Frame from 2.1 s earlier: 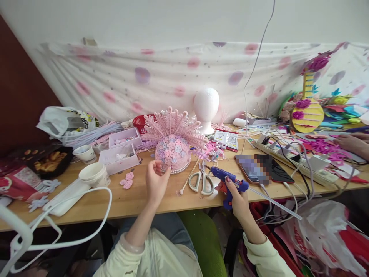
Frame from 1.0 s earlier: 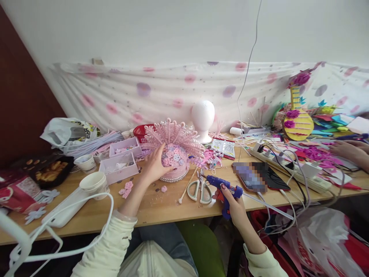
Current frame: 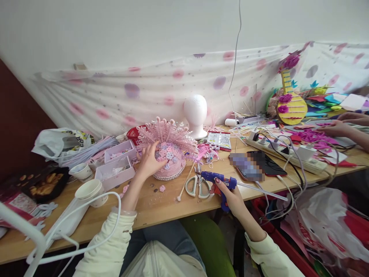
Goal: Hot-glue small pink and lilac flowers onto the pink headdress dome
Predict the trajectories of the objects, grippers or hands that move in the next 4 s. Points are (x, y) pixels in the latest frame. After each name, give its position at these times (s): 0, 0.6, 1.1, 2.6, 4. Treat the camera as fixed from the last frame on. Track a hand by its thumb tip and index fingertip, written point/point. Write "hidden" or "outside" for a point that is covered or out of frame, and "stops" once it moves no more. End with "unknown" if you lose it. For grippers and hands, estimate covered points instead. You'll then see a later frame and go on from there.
left hand: (164, 160)/(159, 142) (166, 154)/(164, 140) (168, 154)/(169, 144) (155, 167)/(154, 161) (150, 189)/(150, 191)
right hand: (215, 178)/(213, 192) (215, 179)/(212, 191) (214, 178)/(212, 192) (213, 180)/(214, 184) (213, 180)/(213, 191)

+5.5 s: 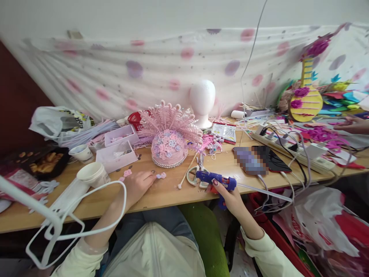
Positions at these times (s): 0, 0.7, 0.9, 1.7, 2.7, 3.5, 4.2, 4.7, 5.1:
blue hot glue gun: (218, 182) (218, 179) (217, 179) (220, 184) (215, 190) (222, 177) (216, 180) stops
small pink flower: (122, 179) hidden hidden (173, 178) (182, 183) (175, 161) (175, 147) hidden hidden
right hand: (213, 180)/(208, 193) (212, 178)/(208, 187) (212, 177)/(208, 188) (215, 184)/(208, 194) (210, 192)/(212, 203) (219, 174)/(214, 191) (213, 178)/(211, 192) stops

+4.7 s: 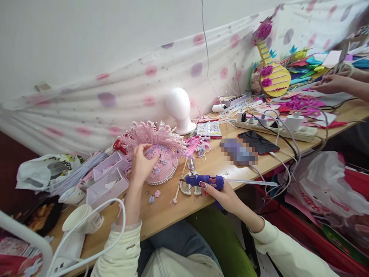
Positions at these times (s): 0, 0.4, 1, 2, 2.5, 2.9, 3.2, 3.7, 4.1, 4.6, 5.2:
blue hot glue gun: (205, 182) (206, 182) (205, 183) (207, 184) (206, 182) (205, 183) (207, 183) (207, 183) (204, 195) stops
small pink flower: (121, 213) (121, 213) (121, 213) (121, 213) (121, 213) (121, 210) (128, 206) (150, 196) (168, 200) stops
left hand: (155, 156)/(151, 149) (159, 157)/(151, 146) (158, 157)/(152, 146) (155, 156)/(153, 145) (121, 189)/(124, 186) (125, 208)/(127, 204) (126, 206)/(129, 203) (146, 198)/(150, 200) (161, 201)/(164, 208) (163, 201)/(165, 208) (161, 204)/(167, 210)
right hand: (200, 184)/(205, 197) (201, 183)/(205, 196) (200, 183)/(206, 196) (201, 183)/(205, 198) (200, 183)/(206, 195) (199, 184)/(205, 196) (200, 183)/(206, 196) (202, 183)/(205, 197) (198, 196)/(204, 210) stops

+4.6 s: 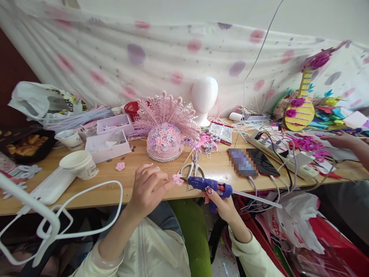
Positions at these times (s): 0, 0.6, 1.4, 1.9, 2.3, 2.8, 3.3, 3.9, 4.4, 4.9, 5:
blue hot glue gun: (210, 187) (209, 186) (211, 175) (210, 176) (209, 176) (209, 176) (208, 176) (211, 176) (213, 179) (209, 182) (209, 182)
small pink flower: (178, 179) (176, 180) (167, 145) (164, 141) hidden hidden hidden hidden hidden hidden hidden
small pink flower: (120, 166) (120, 166) (120, 166) (120, 166) (120, 166) (120, 166) (120, 166) (120, 166) (143, 166) (181, 177) (182, 177)
left hand: (170, 178)/(171, 185) (167, 179)/(171, 187) (165, 146)/(166, 147) (166, 143)/(161, 137) (166, 143)/(161, 129) (163, 144)/(160, 128) (154, 144)/(154, 127) (126, 153)/(128, 148) (141, 165)/(141, 167) (175, 174)/(179, 180) (176, 175)/(179, 181)
right hand: (206, 187)/(207, 199) (205, 185)/(204, 200) (211, 174)/(205, 188) (210, 174)/(205, 189) (209, 174)/(204, 189) (210, 174)/(205, 190) (208, 175)/(205, 190) (207, 176)/(204, 188) (209, 178)/(202, 189) (210, 182)/(208, 197) (209, 182)/(208, 197)

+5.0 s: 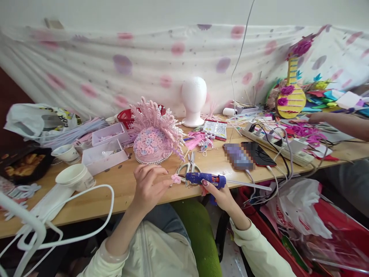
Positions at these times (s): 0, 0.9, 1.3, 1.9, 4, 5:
blue hot glue gun: (206, 180) (204, 181) (205, 178) (211, 173) (219, 161) (219, 161)
small pink flower: (176, 178) (175, 179) (174, 179) (174, 178) hidden (158, 153)
right hand: (202, 180)/(205, 194) (201, 181)/(204, 196) (201, 178)/(200, 193) (208, 169)/(202, 184) (237, 148)/(236, 146) (210, 184)/(210, 180)

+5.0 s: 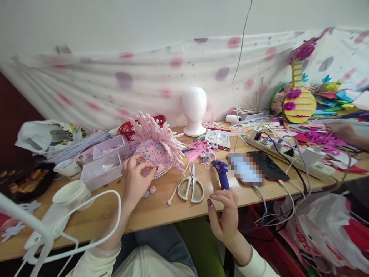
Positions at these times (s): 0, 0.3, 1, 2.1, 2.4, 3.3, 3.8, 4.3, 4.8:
left hand: (152, 166)/(153, 169) (153, 163)/(154, 167) (155, 162)/(151, 159) (155, 163)/(149, 151) (154, 163)/(148, 149) (155, 161)/(154, 146) (156, 161)/(155, 146) (155, 162)/(153, 142) (139, 161)/(138, 146)
right hand: (212, 204)/(211, 200) (213, 198)/(212, 194) (214, 201)/(216, 196) (267, 157)/(257, 160) (281, 170)/(269, 169) (275, 182)/(260, 178) (180, 261)/(179, 263) (184, 236)/(182, 245) (219, 191)/(226, 207)

